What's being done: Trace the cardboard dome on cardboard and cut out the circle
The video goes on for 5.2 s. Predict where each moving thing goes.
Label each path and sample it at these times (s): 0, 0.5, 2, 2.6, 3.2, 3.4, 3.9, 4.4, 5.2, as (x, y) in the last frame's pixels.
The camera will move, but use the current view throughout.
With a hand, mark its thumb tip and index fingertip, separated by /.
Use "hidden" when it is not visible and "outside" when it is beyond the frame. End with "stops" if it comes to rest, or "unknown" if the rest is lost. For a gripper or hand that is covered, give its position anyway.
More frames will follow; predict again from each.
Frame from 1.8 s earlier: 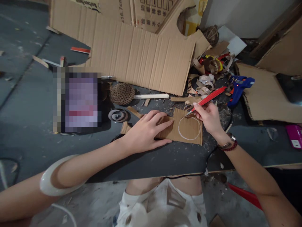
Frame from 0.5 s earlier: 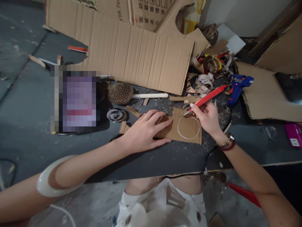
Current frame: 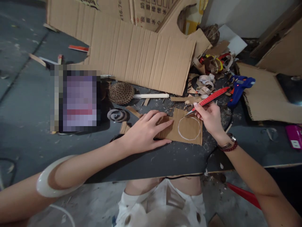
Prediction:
red utility knife: (208, 100) (214, 105) (215, 104) (213, 103) (213, 103) (213, 103) (216, 106) (213, 102) (216, 104)
right hand: (194, 103)/(197, 107) (192, 108)/(200, 113) (191, 110)/(199, 114) (196, 104)/(201, 110) (196, 104)/(200, 111) (195, 104)/(200, 110) (193, 109)/(201, 114) (197, 104)/(201, 110) (196, 106)/(200, 113)

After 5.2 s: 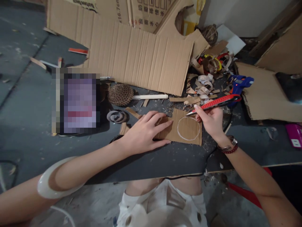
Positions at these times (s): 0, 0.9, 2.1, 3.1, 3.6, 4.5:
red utility knife: (215, 104) (215, 104) (216, 105) (220, 109) (220, 114) (219, 109)

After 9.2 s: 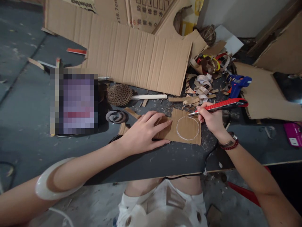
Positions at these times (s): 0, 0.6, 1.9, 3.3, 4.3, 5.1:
red utility knife: (219, 106) (220, 105) (217, 114) stops
right hand: (195, 106)/(201, 115) (197, 105)/(202, 114) (191, 111)/(190, 114) (195, 109)/(192, 114) stops

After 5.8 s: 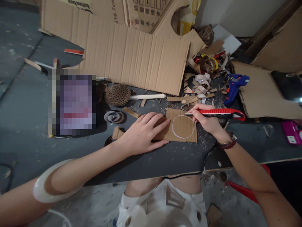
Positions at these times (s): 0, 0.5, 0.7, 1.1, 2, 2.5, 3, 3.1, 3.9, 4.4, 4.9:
red utility knife: (216, 113) (216, 111) (217, 111) (217, 109) stops
right hand: (191, 110)/(191, 116) (193, 109)/(190, 112) (193, 108)/(191, 112) (193, 108)/(192, 112) stops

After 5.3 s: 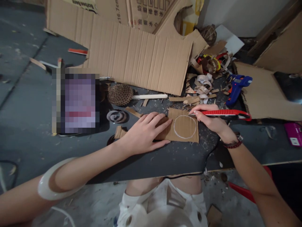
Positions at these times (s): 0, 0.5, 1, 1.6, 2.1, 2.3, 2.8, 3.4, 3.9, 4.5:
red utility knife: (220, 113) (221, 111) (222, 107) (222, 112) (222, 108) (222, 107) (222, 106) (222, 106) (222, 106) (224, 110)

